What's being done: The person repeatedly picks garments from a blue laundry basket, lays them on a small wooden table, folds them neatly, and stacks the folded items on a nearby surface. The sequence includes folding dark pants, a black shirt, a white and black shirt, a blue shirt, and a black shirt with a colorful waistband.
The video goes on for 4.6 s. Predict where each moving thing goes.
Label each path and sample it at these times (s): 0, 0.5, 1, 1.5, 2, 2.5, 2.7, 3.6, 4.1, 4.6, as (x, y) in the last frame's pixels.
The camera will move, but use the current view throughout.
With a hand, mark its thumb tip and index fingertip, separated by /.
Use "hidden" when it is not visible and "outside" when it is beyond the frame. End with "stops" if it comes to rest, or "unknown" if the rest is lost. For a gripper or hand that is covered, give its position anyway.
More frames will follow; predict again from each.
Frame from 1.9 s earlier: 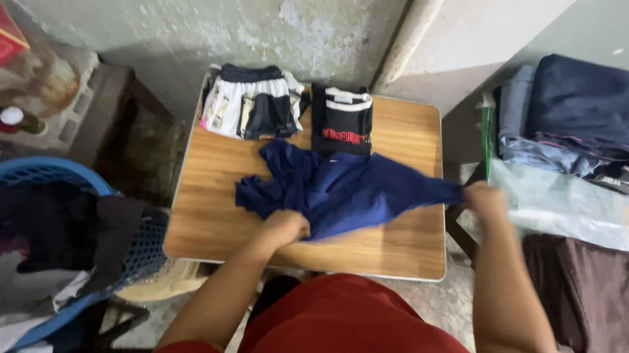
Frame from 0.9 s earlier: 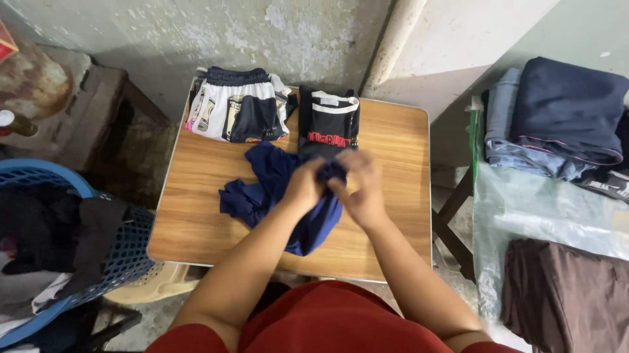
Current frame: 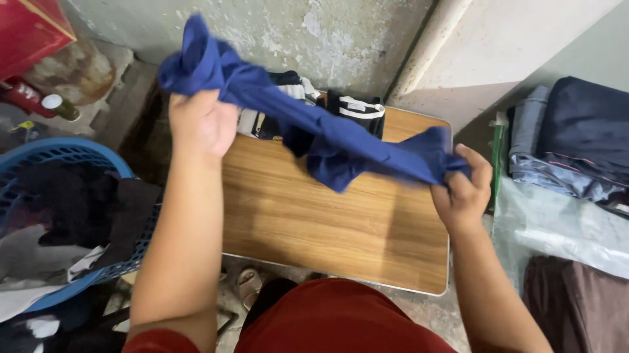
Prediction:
blue T-shirt: (314, 132) (328, 194) (326, 201) (332, 207) (332, 206) (328, 184) (324, 150) (316, 76) (328, 126) (321, 171)
left hand: (219, 81)/(212, 53) (239, 208)/(227, 200) (276, 218)/(277, 213) (271, 242)/(274, 239) (259, 232)/(264, 232) (238, 177)/(238, 164) (216, 115)/(216, 93) (221, 11)/outside (197, 160)/(204, 142) (240, 251)/(248, 243)
right hand: (430, 177)/(440, 178) (371, 249)/(367, 238) (360, 209)/(363, 191) (386, 252)/(385, 232) (364, 265)/(366, 258) (448, 184)/(448, 181) (483, 152)/(481, 150) (514, 55)/(517, 62) (470, 192)/(468, 192) (374, 268)/(373, 264)

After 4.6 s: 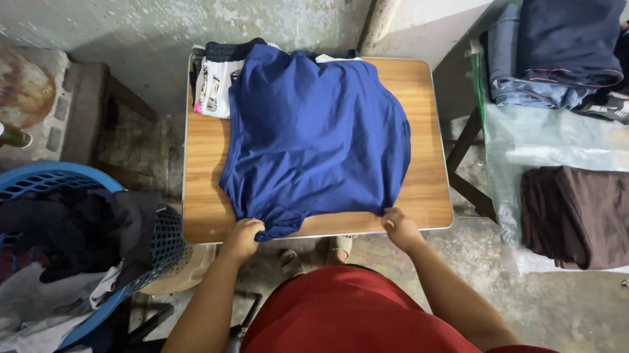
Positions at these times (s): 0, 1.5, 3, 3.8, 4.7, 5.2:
blue T-shirt: (316, 140) (320, 150) (323, 173) (337, 158) (332, 164) (332, 165)
left hand: (257, 235)/(263, 226) (264, 218)/(231, 199) (260, 259)/(266, 256) (277, 158)/(278, 142) (259, 197)/(244, 178) (243, 202)/(239, 181)
right hand: (387, 220)/(385, 218) (401, 215)/(412, 203) (402, 245)/(402, 242) (417, 194)/(414, 188) (400, 184)/(398, 176) (427, 207)/(422, 202)

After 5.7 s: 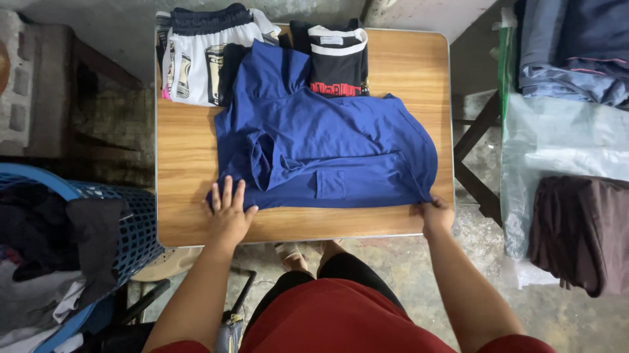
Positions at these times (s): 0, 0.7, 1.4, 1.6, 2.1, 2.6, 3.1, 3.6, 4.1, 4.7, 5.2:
blue T-shirt: (324, 149) (324, 152) (316, 150) (315, 147) (315, 141) (316, 136) (311, 141) (314, 149) (314, 148) (321, 141) (316, 138)
left hand: (256, 209)/(242, 181) (256, 222)/(263, 200) (247, 153)/(245, 132) (241, 139)/(243, 130) (261, 122)/(250, 111) (253, 113)/(254, 104) (259, 128)/(260, 109) (233, 199)/(243, 196) (236, 91)/(223, 79) (247, 75)/(236, 71) (238, 70)/(242, 66)
right hand: (423, 204)/(426, 198) (397, 215)/(404, 195) (277, 179)/(263, 173) (283, 176)/(276, 170) (306, 151)/(315, 151) (299, 154)/(309, 155) (305, 150)/(313, 136) (306, 196)/(295, 188) (392, 108)/(386, 101) (395, 89)/(390, 92) (401, 108)/(396, 101)

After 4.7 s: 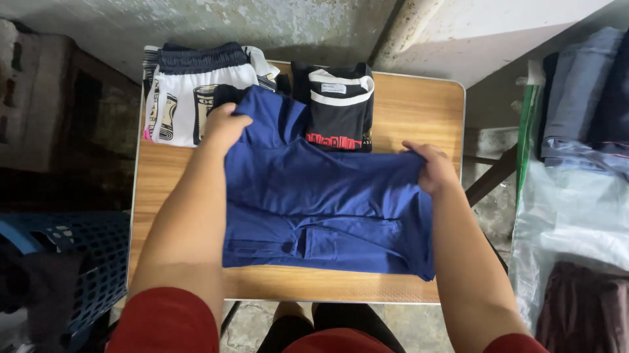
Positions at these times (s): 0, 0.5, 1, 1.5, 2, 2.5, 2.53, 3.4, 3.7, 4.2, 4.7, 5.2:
blue T-shirt: (324, 196) (319, 197) (321, 236) (315, 236) (325, 237) (326, 232) (325, 232) (334, 226) (336, 228) (333, 228) (299, 236) (292, 226)
left hand: (249, 119)/(238, 112) (238, 119)/(244, 112) (229, 238)/(238, 227) (247, 235)/(245, 223) (234, 220)/(230, 214) (223, 203)/(217, 204) (220, 200)/(216, 204) (270, 215)/(264, 190) (270, 215)/(263, 191) (289, 235)/(282, 208) (315, 232)/(307, 207) (341, 245)/(338, 230)
right hand: (412, 147)/(406, 147) (417, 169)/(413, 160) (409, 260)/(406, 254) (310, 240)/(320, 227) (298, 231)/(294, 220) (394, 231)/(411, 217) (397, 233)/(415, 219) (464, 199)/(465, 200) (430, 219)/(457, 203) (419, 234)/(430, 230) (342, 246)/(355, 225) (368, 229)/(380, 222)

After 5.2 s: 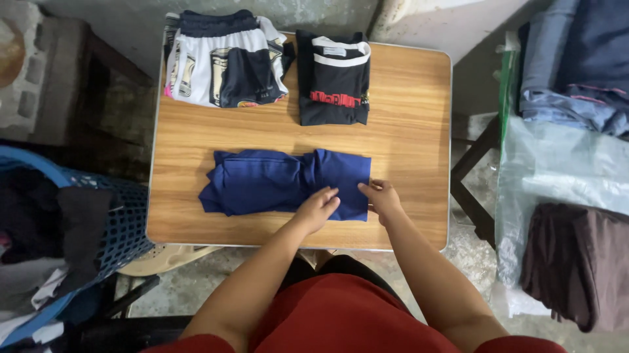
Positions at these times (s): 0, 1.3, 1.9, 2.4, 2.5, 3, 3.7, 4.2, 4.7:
blue T-shirt: (290, 183) (257, 185) (260, 184) (302, 162) (316, 135) (331, 89) (325, 124) (401, 175) (536, 297)
folded black shirts with white collar and red print: (334, 79) (334, 79) (334, 79) (334, 79) (334, 79) (334, 79) (297, 86) (391, 108) (533, 211)
left hand: (336, 198)/(333, 187) (228, 177)/(214, 169) (233, 183)/(257, 182) (281, 140)/(291, 138) (296, 119)/(301, 113) (316, 85)/(299, 73) (317, 108)/(313, 105) (396, 160)/(400, 132) (547, 285)/(538, 255)
right hand: (360, 185)/(371, 181) (280, 186)/(288, 178) (252, 240)/(250, 213) (324, 160)/(321, 157) (337, 133)/(337, 131) (346, 92)/(364, 80) (339, 118)/(338, 120) (418, 184)/(430, 169) (559, 316)/(561, 299)

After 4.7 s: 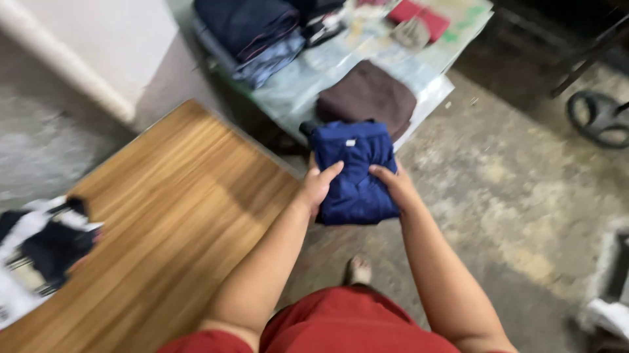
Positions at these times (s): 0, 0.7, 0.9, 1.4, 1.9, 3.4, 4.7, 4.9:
blue T-shirt: (355, 173) (384, 70) (367, 38) (329, 47) (313, 64) hidden hidden hidden
folded black shirts with white collar and red print: (308, 129) (319, 76) (305, 57) (296, 79) (285, 91) hidden hidden hidden
left hand: (340, 164)/(331, 150) (383, 65)/(350, 56) (369, 48)/(333, 49) (340, 54)/(322, 67) (318, 79)/(316, 90) outside outside outside
right hand: (371, 169)/(370, 155) (395, 51)/(385, 27) (379, 20)/(358, 6) (330, 31)/(300, 29) (312, 44)/(289, 33) outside outside outside

